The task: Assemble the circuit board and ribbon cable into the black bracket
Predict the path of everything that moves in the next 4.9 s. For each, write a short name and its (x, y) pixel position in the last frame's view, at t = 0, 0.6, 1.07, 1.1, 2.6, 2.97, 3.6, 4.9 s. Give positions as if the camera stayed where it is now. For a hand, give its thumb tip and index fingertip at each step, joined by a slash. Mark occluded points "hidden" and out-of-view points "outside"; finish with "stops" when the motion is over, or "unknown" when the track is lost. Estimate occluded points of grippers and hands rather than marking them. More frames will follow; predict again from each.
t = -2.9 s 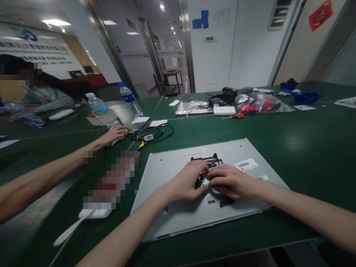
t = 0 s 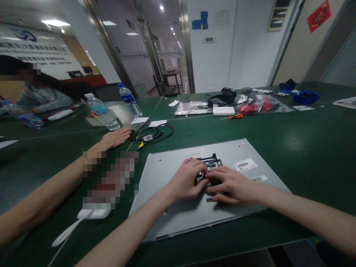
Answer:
left hand: (207, 182)/(208, 179) (206, 179)/(208, 178) (205, 178)/(207, 178) (206, 177)/(207, 178) (204, 181)/(208, 175) (205, 184)/(208, 176) (207, 186)/(209, 175) (210, 190)/(209, 176)
right hand: (212, 201)/(207, 196) (213, 197)/(206, 191) (213, 195)/(205, 189) (213, 195)/(205, 189) (212, 194)/(206, 188) (213, 194)/(208, 187) (212, 194)/(206, 183) (213, 196)/(209, 193)

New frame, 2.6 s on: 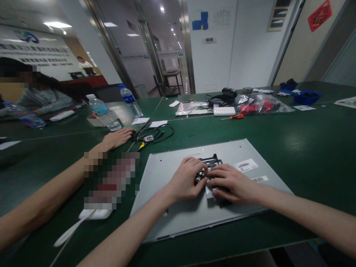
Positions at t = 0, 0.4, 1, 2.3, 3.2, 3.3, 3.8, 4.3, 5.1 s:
white ribbon cable: (209, 192) (210, 194) (210, 195) (210, 197) (209, 199) (209, 199) (207, 197) (211, 197) (211, 198)
left hand: (205, 181)/(209, 175) (206, 184)/(209, 176) (208, 186)/(210, 175) (211, 190)/(210, 176) (210, 194)/(210, 177) (210, 195)/(210, 178) (205, 190)/(209, 179) (210, 192)/(210, 178) (212, 191)/(209, 176)

